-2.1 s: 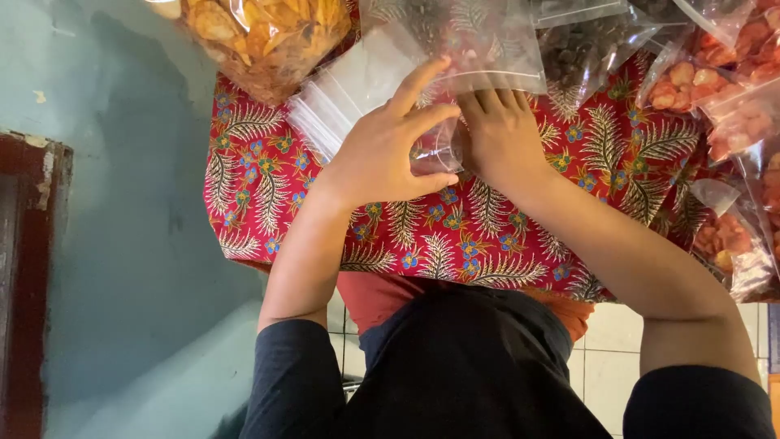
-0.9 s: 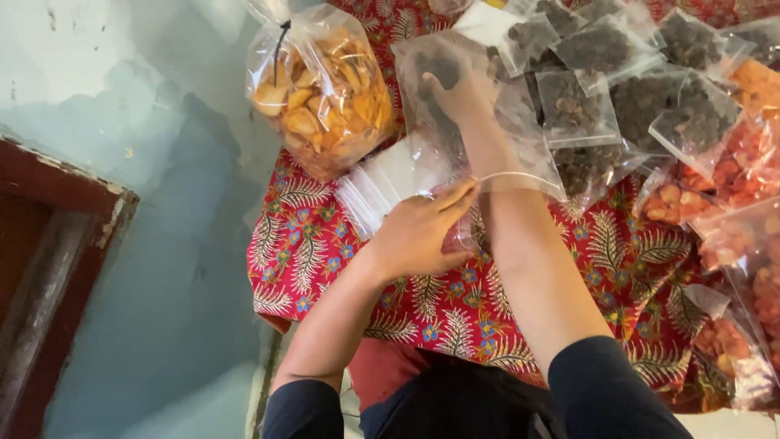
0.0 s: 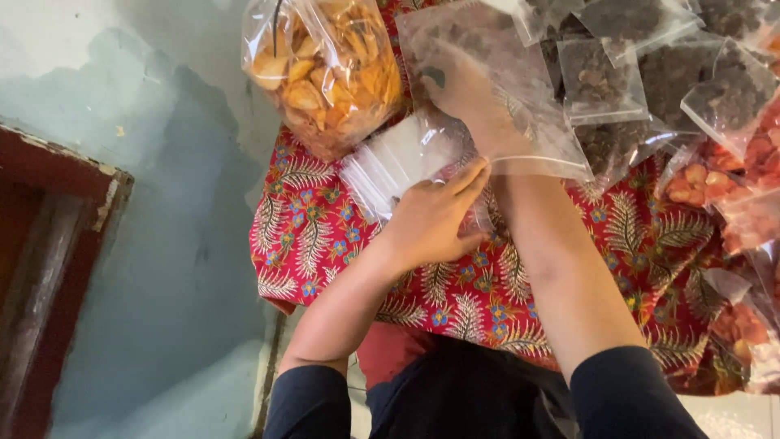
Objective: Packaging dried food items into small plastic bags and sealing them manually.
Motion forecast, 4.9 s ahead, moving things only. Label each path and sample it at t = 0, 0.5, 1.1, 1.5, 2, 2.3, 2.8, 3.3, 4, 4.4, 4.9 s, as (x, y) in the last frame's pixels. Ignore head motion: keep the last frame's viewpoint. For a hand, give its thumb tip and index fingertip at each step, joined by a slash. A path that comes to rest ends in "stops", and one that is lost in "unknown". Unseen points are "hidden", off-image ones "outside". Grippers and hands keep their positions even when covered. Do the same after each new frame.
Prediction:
small clear zip bag: (475, 219) (477, 219) (472, 213) (467, 208) (465, 208) (462, 206) (452, 209) (452, 225) (452, 234) (452, 226) (459, 201)
large clear zip bag of dark dried pieces: (487, 91) (489, 105) (482, 90) (475, 82) (471, 78) (476, 89) (479, 101) (482, 107) (492, 137) (497, 135) (498, 126)
left hand: (485, 235)/(486, 169) (489, 238)/(493, 170) (485, 232)/(483, 167) (476, 224)/(474, 163) (478, 223)/(471, 157) (478, 223)/(472, 155) (463, 232)/(472, 164) (466, 245)/(465, 176) (475, 247)/(459, 187) (477, 243)/(452, 179) (482, 213)/(452, 151)
right hand: (425, 76)/(421, 72) (448, 126)/(435, 107) (445, 27)/(467, 12) (415, 35)/(405, 31) (408, 73)/(405, 78) (426, 112)/(439, 119) (469, 147)/(466, 117) (494, 168)/(471, 157) (462, 176)/(465, 157) (472, 167)/(455, 166) (480, 151)/(466, 146)

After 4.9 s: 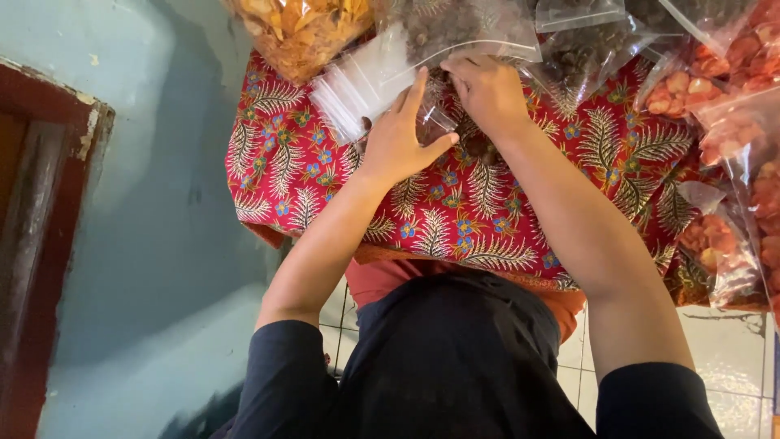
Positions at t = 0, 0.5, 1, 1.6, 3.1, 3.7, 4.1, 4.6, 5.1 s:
small clear zip bag: (433, 122) (431, 112) (430, 113) (431, 116) (429, 99) stops
left hand: (456, 134)/(424, 68) (457, 127)/(422, 64) (456, 128)/(429, 62) (457, 133)/(433, 68) (456, 113)/(414, 41) stops
right hand: (457, 71)/(442, 65) (449, 78)/(443, 67) (442, 101)/(439, 88) (447, 89)/(438, 86) (445, 47)/(436, 17) (464, 53)/(445, 31) (438, 63)/(432, 42) (431, 81)/(425, 64) (442, 78)/(424, 71)

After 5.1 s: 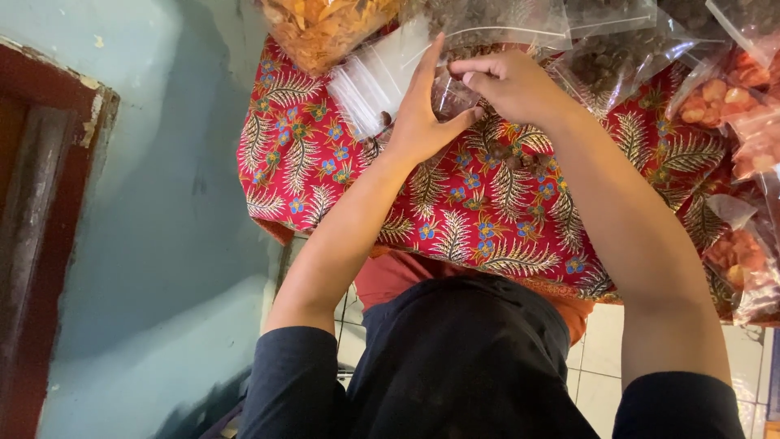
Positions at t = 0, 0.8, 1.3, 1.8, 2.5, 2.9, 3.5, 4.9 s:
right hand: (470, 76)/(450, 67) (448, 51)/(460, 5) (465, 39)/(465, 54) (459, 46)/(447, 44) (464, 82)/(462, 77) (469, 63)/(454, 83) (463, 33)/(464, 32) (464, 48)/(464, 30)

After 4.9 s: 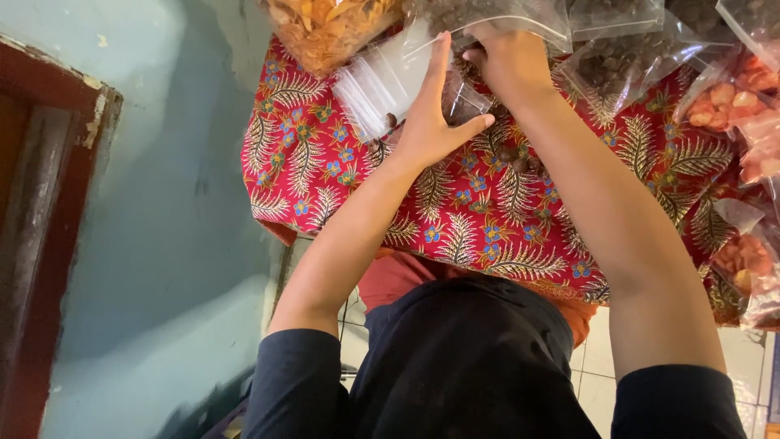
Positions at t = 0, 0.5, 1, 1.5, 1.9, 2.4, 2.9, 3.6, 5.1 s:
small clear zip bag: (463, 100) (464, 100) (464, 100) (462, 100) (463, 100) (463, 101) (463, 100) (461, 99) (479, 114)
large clear zip bag of dark dried pieces: (490, 15) (489, 13) (489, 13) (489, 13) (493, 16) (491, 17) (481, 26) (490, 27) (490, 33)
left hand: (491, 115)/(444, 35) (495, 114)/(444, 33) (492, 115)/(441, 33) (494, 113)/(441, 32) (492, 114)/(443, 32) (494, 114)/(438, 32) (492, 115)/(439, 33) (491, 111)/(431, 33) (505, 151)/(456, 52)
right hand: (469, 49)/(470, 31) (469, 77)/(473, 60) (462, 74)/(457, 81) (481, 66)/(465, 67) (454, 37)/outside (450, 34)/(443, 14) (479, 42)/(446, 25) (474, 67)/(469, 53) (499, 104)/(498, 85)

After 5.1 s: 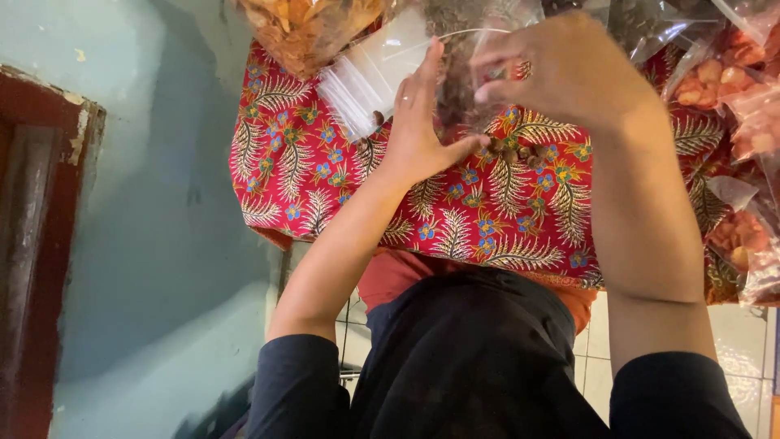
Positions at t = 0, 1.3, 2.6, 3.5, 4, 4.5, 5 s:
small clear zip bag: (463, 107) (479, 151) (414, 108) (433, 102) stops
left hand: (493, 143)/(435, 46) (471, 170)/(480, 139) (438, 101)/(417, 65) (453, 97)/(435, 91) (459, 105)/(436, 99) (464, 112)/(438, 83) (462, 111)/(439, 83)
right hand: (481, 96)/(479, 77) (511, 97)/(480, 119) (495, 66)/(479, 69) (465, 58)/(478, 40) (471, 47)/(473, 41) (459, 58)/(459, 62) (484, 49)/(475, 47)

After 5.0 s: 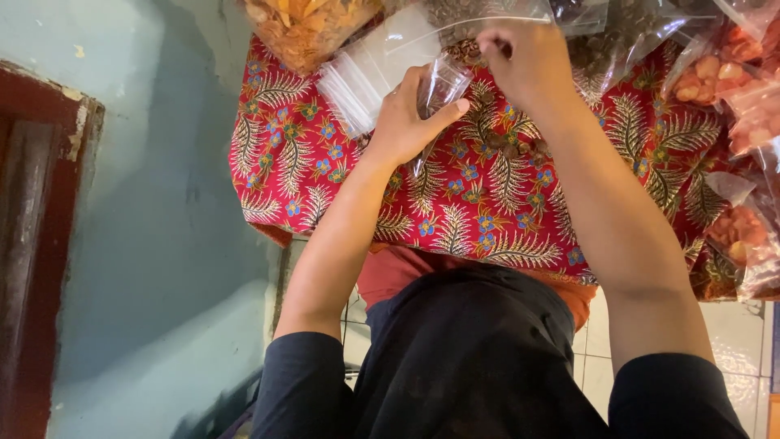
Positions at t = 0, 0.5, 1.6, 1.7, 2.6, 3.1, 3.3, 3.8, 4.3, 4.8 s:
left hand: (464, 104)/(440, 76) (469, 108)/(438, 86) (472, 109)/(439, 77) (471, 107)/(436, 71) (469, 102)/(427, 56) (472, 103)/(437, 86) stops
right hand: (485, 43)/(476, 41) (464, 48)/(468, 22) (466, 18)/(472, 31) (464, 15)/(475, 31) (456, 61)/(447, 69) (467, 39)/(456, 11) (463, 29)/(455, 14) (473, 30)/(451, 32) (450, 26)/(450, 26) (458, 62)/(462, 56)

